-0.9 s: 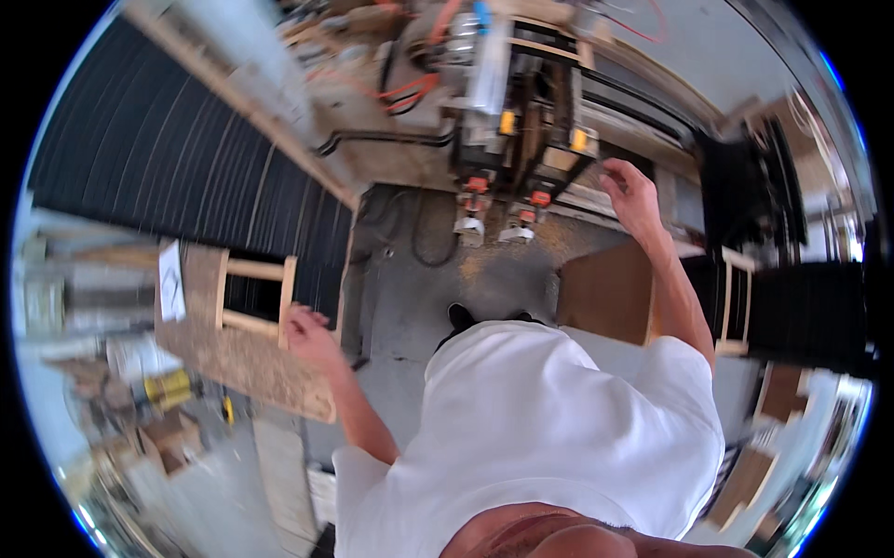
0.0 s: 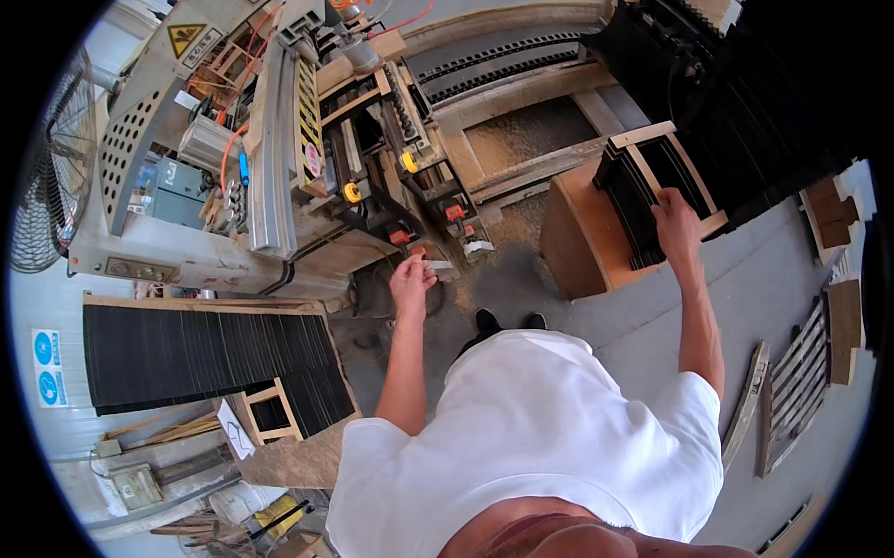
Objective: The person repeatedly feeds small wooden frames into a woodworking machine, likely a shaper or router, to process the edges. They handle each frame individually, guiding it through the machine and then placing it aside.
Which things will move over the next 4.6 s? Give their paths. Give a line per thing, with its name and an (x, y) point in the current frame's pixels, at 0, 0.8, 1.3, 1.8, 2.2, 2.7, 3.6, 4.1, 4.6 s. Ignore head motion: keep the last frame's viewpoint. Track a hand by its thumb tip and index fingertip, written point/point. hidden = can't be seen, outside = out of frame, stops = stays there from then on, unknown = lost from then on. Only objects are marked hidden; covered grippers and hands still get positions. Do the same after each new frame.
small wooden frame: (349, 92) (349, 92) (347, 122) (348, 129) (365, 159) (371, 195) (368, 274) (328, 381) (276, 426)
small wooden frame: (668, 179) (545, 82) (382, 81) (354, 111) (351, 93) (344, 94) (346, 101) (345, 101) (350, 96)
left hand: (417, 259)/(421, 255) (343, 113)/(359, 124) (366, 138)/(371, 137) (368, 153)/(368, 148) (376, 202)/(374, 195) (386, 248)/(383, 239) (387, 307)/(386, 304) (350, 415)/(347, 409) (284, 454)/(285, 450)
right hand: (658, 206)/(663, 194) (586, 153)/(584, 138) (426, 112)/(422, 106) (386, 127)/(379, 119) (374, 110)/(369, 104) (365, 115)/(361, 108) (366, 114)/(358, 107) (364, 109)/(359, 101) (354, 132)/(353, 129)

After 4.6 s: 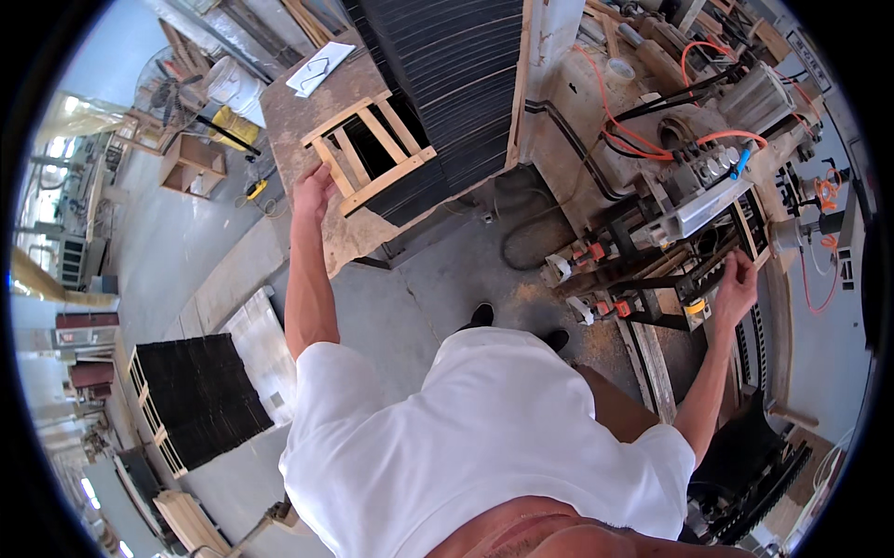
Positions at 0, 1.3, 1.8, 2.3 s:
small wooden frame: (365, 155) (395, 154) stops
small wooden frame: (656, 521) (656, 521) (651, 521) (717, 487)
left hand: (325, 165)/(328, 162) (459, 184)/(446, 161) (627, 298)/(631, 285) (727, 220)/(714, 217)
right hand: (732, 255)/(734, 251) (674, 481)/(682, 484) (629, 516)/(636, 519) (670, 506)/(682, 505)

